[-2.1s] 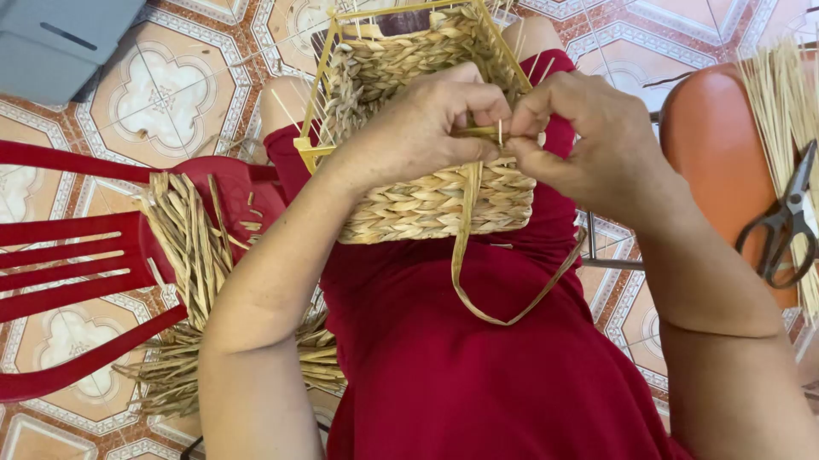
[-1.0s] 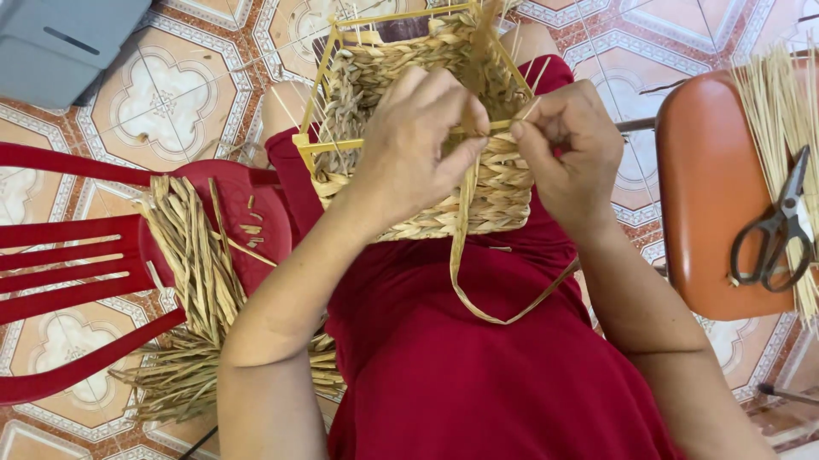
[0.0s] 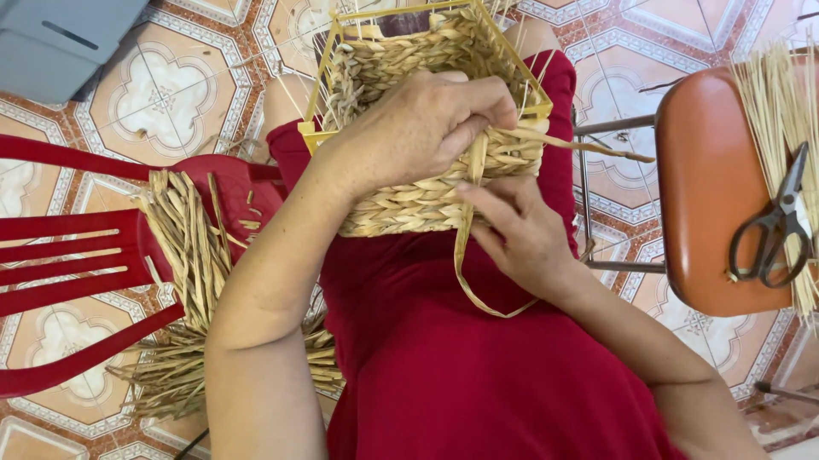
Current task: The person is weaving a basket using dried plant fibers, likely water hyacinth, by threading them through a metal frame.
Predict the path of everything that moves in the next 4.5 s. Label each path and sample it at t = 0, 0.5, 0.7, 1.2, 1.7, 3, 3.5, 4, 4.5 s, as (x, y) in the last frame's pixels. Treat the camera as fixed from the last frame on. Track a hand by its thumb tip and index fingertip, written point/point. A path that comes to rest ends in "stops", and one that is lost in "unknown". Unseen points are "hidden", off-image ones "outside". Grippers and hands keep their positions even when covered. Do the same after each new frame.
woven basket with yellow metal frame: (422, 128) (419, 123) (431, 123) (460, 114) (471, 111) (463, 112) (463, 116) (453, 122) (438, 116)
long dried fiber strand: (471, 294) (622, 196) (598, 184) (571, 135) (577, 125) (599, 102) (604, 120) (557, 145) (564, 141)
short dried fiber strand: (576, 146) (601, 304) (594, 279) (577, 216) (582, 205) (496, 219) (526, 189) (561, 228) (534, 191)
left hand: (490, 121)/(502, 114) (494, 134)/(490, 121) (488, 130)/(487, 112) (516, 144)/(548, 113) (515, 136)/(535, 111) (497, 123)/(500, 108) (508, 124)/(521, 104) (518, 162)/(552, 128) (517, 127)/(529, 116)
right hand: (472, 220)/(465, 189) (529, 130)/(527, 84) (512, 132)/(519, 126) (586, 140)/(600, 95) (616, 129)/(630, 116) (504, 137)/(534, 127) (516, 158)/(528, 151) (554, 167)/(563, 136) (566, 168)/(583, 154)

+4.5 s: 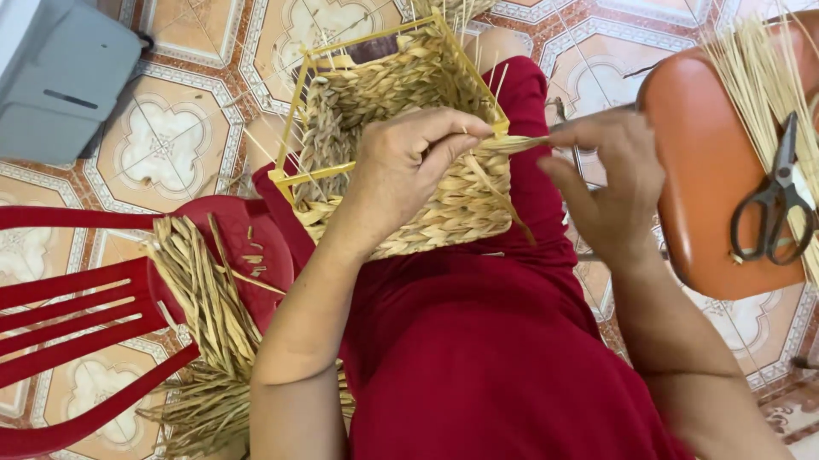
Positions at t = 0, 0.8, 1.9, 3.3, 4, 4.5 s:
long dried fiber strand: (525, 143) (539, 155) (513, 161) (544, 178) stops
short dried fiber strand: (502, 198) (523, 130) (500, 127) (539, 106) (509, 121) (499, 121)
left hand: (474, 138)/(483, 125) (488, 158)/(485, 147) (484, 178)/(492, 160) (476, 160)/(469, 123) (467, 149)/(461, 140) (477, 142)/(472, 131)
right hand: (535, 168)/(548, 152) (557, 109)/(561, 108) (510, 130)/(500, 118) (598, 84)/(596, 83) (525, 122)/(528, 115) (513, 120)/(504, 121)

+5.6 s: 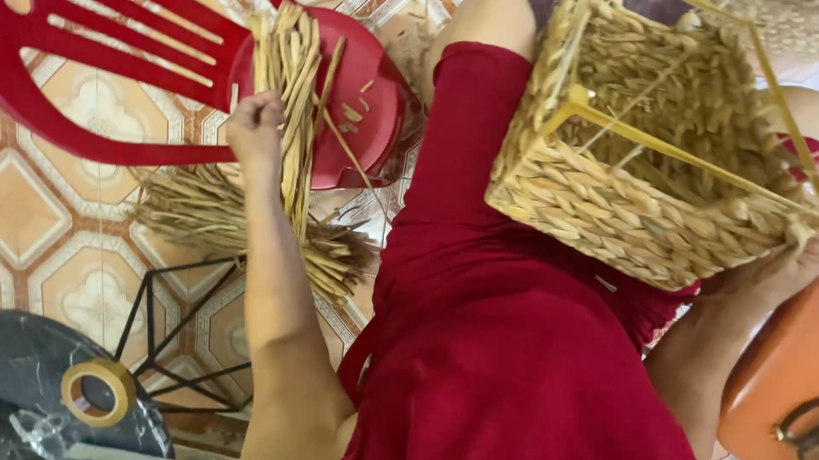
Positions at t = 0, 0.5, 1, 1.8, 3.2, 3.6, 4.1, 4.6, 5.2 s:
woven basket with yellow metal frame: (653, 141) (643, 136) (634, 132) (769, 134) (752, 162) (744, 169) (743, 176) (727, 166) (741, 165)
long dried fiber strand: hidden hidden hidden outside (813, 318) (807, 327) (798, 341) (783, 329) (789, 326)
short dried fiber strand: hidden hidden hidden hidden (818, 250) outside outside outside outside
pale dried fiber strand: hidden hidden (268, 95) (755, 278) (795, 228) (790, 232) (797, 246) (804, 255) outside
left hand: (273, 104)/(274, 93) (295, 112)/(286, 105) (265, 71)/(274, 74) (706, 264)/(731, 252) (811, 240)/(805, 225) (804, 246)/(802, 223) (792, 253)/(807, 228) (764, 257)/(773, 237) (769, 254)/outside

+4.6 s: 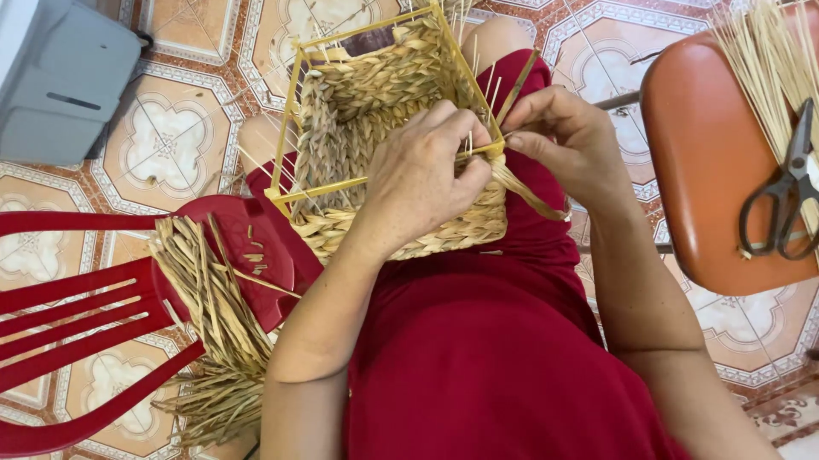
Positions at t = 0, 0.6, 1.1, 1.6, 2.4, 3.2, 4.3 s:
woven basket with yellow metal frame: (386, 141) (389, 136) (391, 136) (383, 142) (438, 148) (370, 137) (369, 135)
long dried fiber strand: (531, 197) (528, 194) (513, 193) (512, 132) (454, 202) (397, 261) (400, 286)
short dried fiber strand: (518, 83) (507, 85) (534, 105) hidden hidden hidden hidden
pale dried fiber strand: (509, 135) (528, 124) (531, 133) (487, 119) (405, 92) (421, 208) (379, 153)
left hand: (480, 162)/(473, 146) (477, 159)/(486, 110) (489, 160)/(499, 106) (514, 138)/(501, 113) (292, 152)/(272, 116) (300, 179)/(291, 168) (295, 177)/(288, 168)
right hand: (512, 142)/(512, 123) (529, 121)/(529, 107) (524, 211)/(531, 183) (504, 128)/(508, 117) (585, 92)/(577, 68) (460, 172)/(457, 163) (335, 180)/(324, 162)

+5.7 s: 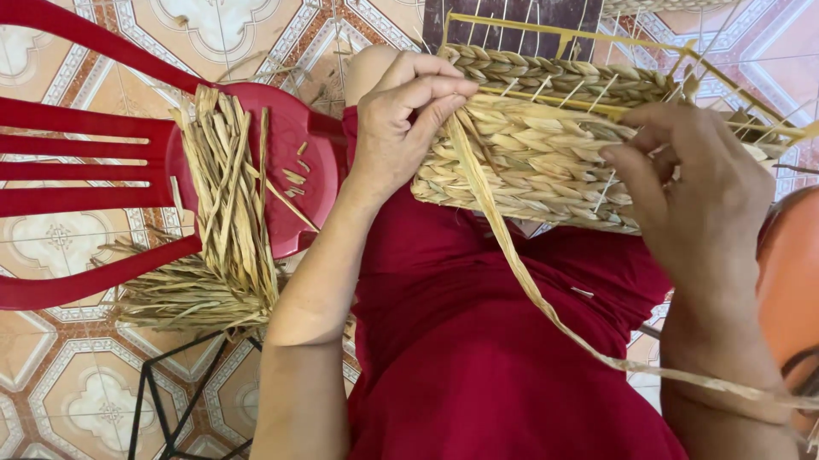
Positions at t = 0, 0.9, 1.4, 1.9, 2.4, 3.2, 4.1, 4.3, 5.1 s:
woven basket with yellow metal frame: (589, 130) (600, 140) (604, 138) (610, 137) (609, 137) (611, 138) (613, 143) (614, 140) (607, 142)
long dried fiber strand: (544, 307) (632, 170) (652, 161) (663, 151) (677, 175) (606, 211) (581, 221) (576, 222) (599, 115)
pale dried fiber strand: (563, 118) (567, 156) (624, 207) (740, 210) (737, 225) (642, 118) (582, 139) (594, 138) (592, 144)
left hand: (465, 100)/(471, 86) (480, 115)/(468, 97) (485, 107)/(484, 85) (491, 114)/(496, 98) (501, 112)/(496, 100) (500, 107)/(495, 98) (527, 108)/(533, 104) (489, 101)/(492, 74) (541, 122)/(527, 111)
right hand: (595, 153)/(620, 142) (582, 100)/(551, 102) (484, 144)/(482, 134) (529, 142)/(543, 103) (535, 128)/(555, 128) (556, 172)/(555, 147) (575, 137)/(600, 144) (580, 147)/(600, 143) (570, 157)/(582, 141)

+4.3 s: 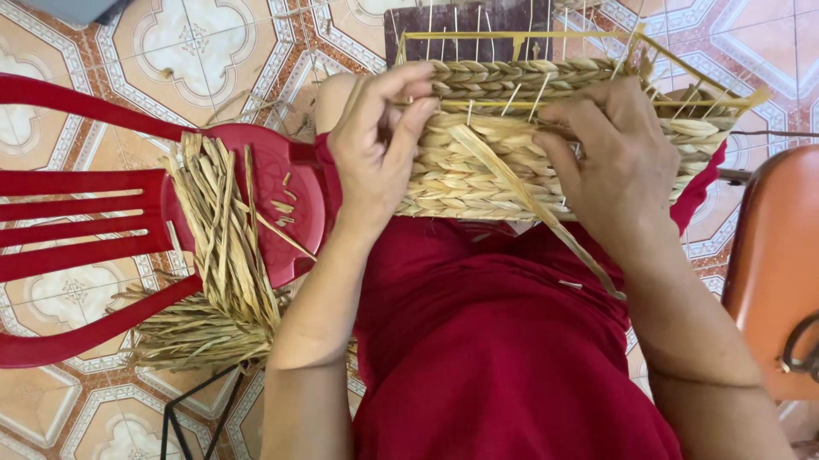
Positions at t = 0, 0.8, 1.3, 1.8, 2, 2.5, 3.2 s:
long dried fiber strand: (540, 211) (546, 105) (589, 107) (570, 130) (573, 134) (599, 129) (655, 130)
pale dried fiber strand: (544, 128) (532, 135) (517, 132) (563, 156) (566, 163) (552, 214) (533, 142)
left hand: (437, 107)/(434, 81) (492, 119)/(476, 111) (482, 114)/(481, 100) (520, 131)/(530, 113) (510, 109)/(516, 102) (502, 109)/(500, 94) (530, 119)/(521, 115)
right hand: (533, 138)/(550, 132) (514, 150)/(521, 133) (498, 140)/(511, 142) (570, 141)/(595, 132) (593, 141)/(622, 143) (556, 188)/(522, 181) (532, 142)/(538, 135)

